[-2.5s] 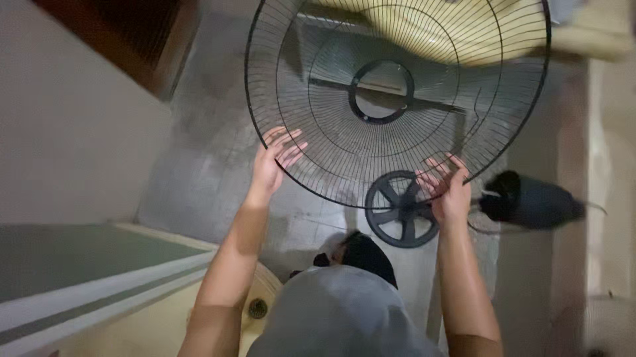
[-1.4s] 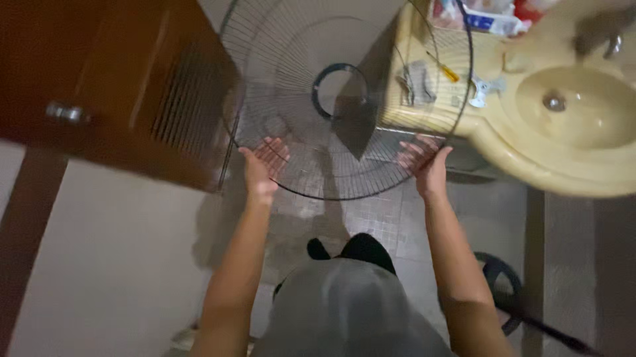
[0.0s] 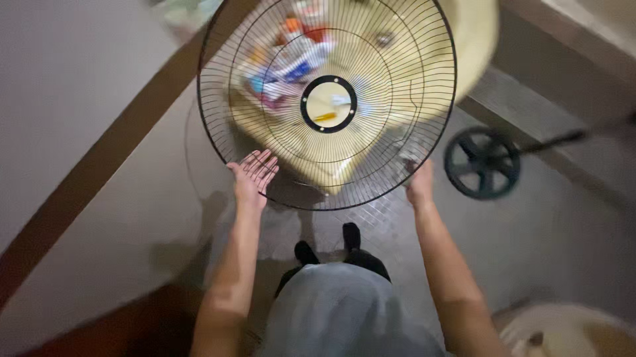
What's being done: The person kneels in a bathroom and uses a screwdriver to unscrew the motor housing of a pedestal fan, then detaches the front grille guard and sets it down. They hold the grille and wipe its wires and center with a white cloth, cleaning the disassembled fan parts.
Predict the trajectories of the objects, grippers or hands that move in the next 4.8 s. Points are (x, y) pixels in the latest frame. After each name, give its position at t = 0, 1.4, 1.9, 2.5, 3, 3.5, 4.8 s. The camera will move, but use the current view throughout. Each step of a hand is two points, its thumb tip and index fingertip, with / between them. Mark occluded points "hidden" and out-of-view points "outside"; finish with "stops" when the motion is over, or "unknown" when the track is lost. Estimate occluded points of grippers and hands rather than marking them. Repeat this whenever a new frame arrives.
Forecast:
round black wire fan grille: (329, 103) (575, 192) (595, 202) (608, 233) (604, 232) (593, 224) (608, 242)
white cleaning cloth: (412, 159) outside (540, 154) (625, 138) outside (568, 149) outside
left hand: (226, 162)/(258, 152) (469, 109)/(479, 130) (501, 100)/(507, 122) (523, 117)/(521, 138) (530, 120)/(531, 144) (520, 123)/(521, 139) (535, 128)/(536, 151)
right hand: (419, 151)/(410, 146) (591, 181)/outside (508, 184)/(500, 165) (550, 164)/(584, 136) outside (510, 169)/(510, 155) (631, 168)/outside

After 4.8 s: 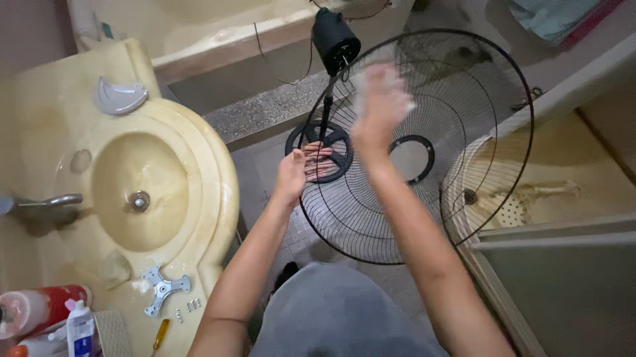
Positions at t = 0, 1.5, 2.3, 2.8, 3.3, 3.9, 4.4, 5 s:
round black wire fan grille: (410, 156) (394, 147) (399, 145) (398, 150) (412, 161) (393, 149) (400, 149) (399, 147)
white cleaning cloth: (378, 87) (381, 123) (350, 132) (318, 167) (414, 77) (341, 145) (317, 157) (408, 94)
left hand: (296, 149)/(319, 147) (276, 143)/(300, 144) (279, 144)/(302, 143) (285, 146)/(308, 147) (300, 154)/(314, 144) (283, 149)/(297, 139) (286, 142)/(301, 134) (276, 147)/(295, 136)
right hand: (365, 108)/(373, 73) (380, 138)/(380, 126) (372, 145)/(360, 125) (317, 184)/(300, 165) (396, 103)/(426, 67) (348, 153)/(339, 146) (325, 172)/(312, 150) (405, 127)/(414, 84)

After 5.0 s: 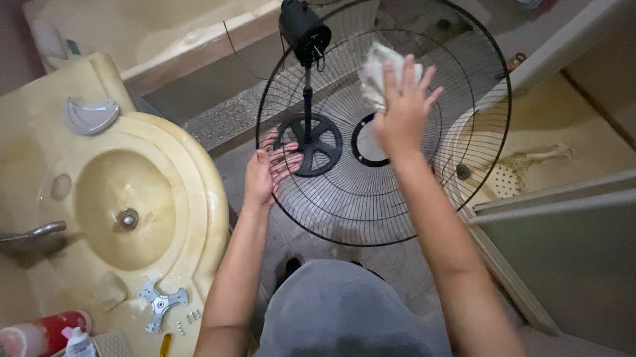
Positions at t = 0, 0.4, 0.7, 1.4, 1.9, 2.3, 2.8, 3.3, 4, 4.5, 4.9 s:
round black wire fan grille: (382, 133) (387, 123) (370, 110) (368, 111) (391, 111) (374, 109) (407, 141) (365, 115) (355, 128) (370, 90) (354, 86)
white cleaning cloth: (384, 77) (297, 167) (328, 186) (309, 204) (319, 134) (316, 189) (385, 88) (334, 189) (453, 147) (443, 158) (412, 164)
left hand: (257, 148)/(276, 134) (264, 143)/(282, 128) (248, 140)/(266, 125) (252, 148)/(266, 132) (265, 151)/(282, 135) (253, 145)/(271, 129) (283, 153)/(302, 144) (246, 143)/(264, 131) (230, 143)/(251, 128) (266, 139)/(276, 136) (256, 144)/(280, 130)
right hand: (385, 112)/(388, 67) (300, 191)/(287, 167) (341, 197)/(321, 189) (331, 220)/(304, 206) (340, 150)/(333, 119) (325, 199)/(303, 191) (385, 120)/(383, 70) (355, 195)/(339, 178) (455, 147)/(454, 151) (456, 145)/(444, 150) (428, 160)/(420, 152)

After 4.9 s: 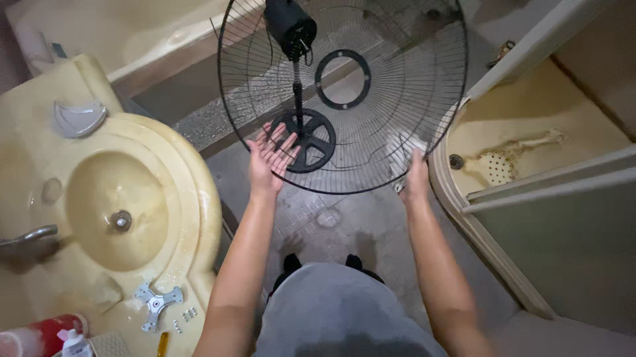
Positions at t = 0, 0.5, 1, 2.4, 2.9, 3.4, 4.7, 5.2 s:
round black wire fan grille: (343, 78) (354, 101) (385, 125) (389, 160) (382, 157) (409, 142) (388, 133) (395, 127)
white cleaning cloth: (404, 155) (387, 112) (314, 140) (373, 55) (287, 151) (368, 65) (306, 149) (372, 82)
left hand: (246, 141)/(270, 126) (241, 140)/(261, 123) (266, 138)/(289, 132) (298, 169)/(302, 132) (300, 162)/(301, 145) (292, 148)/(316, 141) (271, 142)/(295, 132) (267, 145)/(295, 128)
right hand: (420, 150)/(411, 143) (403, 126)/(405, 97) (318, 155)/(303, 129) (370, 87)/(371, 46) (309, 170)/(281, 165) (369, 97)/(374, 47) (302, 164)/(297, 132) (371, 107)/(371, 73)

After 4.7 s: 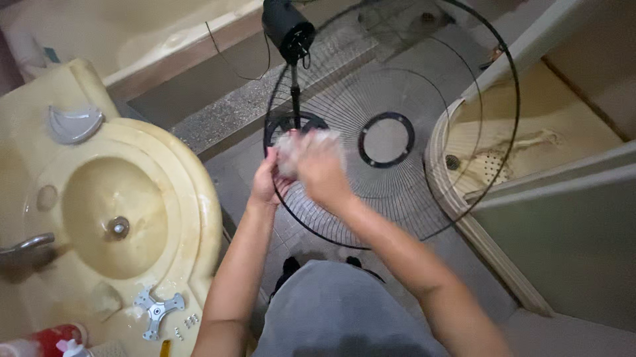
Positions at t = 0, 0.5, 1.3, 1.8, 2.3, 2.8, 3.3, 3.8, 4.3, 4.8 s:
round black wire fan grille: (388, 135) (395, 129) (389, 132) (390, 133) (407, 143) (391, 146) (387, 147) (404, 143) (377, 125) (381, 126)
white cleaning cloth: (306, 152) (372, 85) (356, 155) (312, 195) (352, 92) (330, 142) (292, 146) (363, 75) (306, 182) (377, 84)
left hand: (270, 146)/(295, 135) (267, 148)/(295, 131) (265, 148)/(291, 132) (265, 147)/(292, 132) (291, 156)/(306, 137) (295, 171)/(301, 136) (304, 173)/(307, 147) (288, 153)/(310, 137) (259, 150)/(284, 132) (256, 149)/(283, 129)
right hand: (303, 166)/(297, 135) (371, 109)/(371, 76) (355, 159)/(366, 140) (327, 207)/(309, 189) (354, 112)/(339, 73) (336, 155)/(328, 130) (302, 176)/(282, 166) (355, 102)/(364, 53) (319, 197)/(294, 193) (370, 99)/(369, 70)

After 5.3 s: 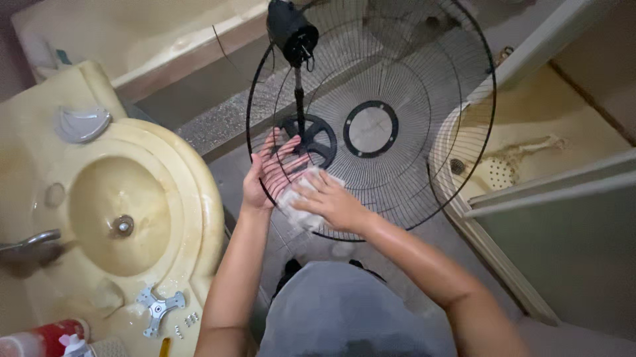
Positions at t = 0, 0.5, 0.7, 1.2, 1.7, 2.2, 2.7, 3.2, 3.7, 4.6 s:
round black wire fan grille: (372, 125) (407, 138) (388, 118) (369, 110) (370, 126) (332, 113) (337, 116) (340, 111) (325, 83) (388, 141)
white cleaning cloth: (308, 198) (334, 97) (296, 152) (349, 134) (299, 203) (488, 134) (450, 143) (433, 150) (412, 156) (317, 167)
left hand: (252, 152)/(278, 130) (283, 159)/(309, 138) (264, 154)/(288, 134) (247, 154)/(273, 128) (245, 165)/(272, 138) (211, 175)/(235, 141) (212, 149)/(233, 128) (244, 151)/(246, 135) (235, 151)/(260, 134) (275, 155)/(302, 150)
right hand: (320, 216)/(295, 202) (333, 123)/(333, 76) (287, 178)/(279, 145) (340, 153)/(341, 138) (312, 201)/(290, 182) (486, 139)/(490, 126) (467, 141)/(452, 130) (443, 145)/(441, 145) (425, 155)/(420, 152) (318, 183)/(301, 165)

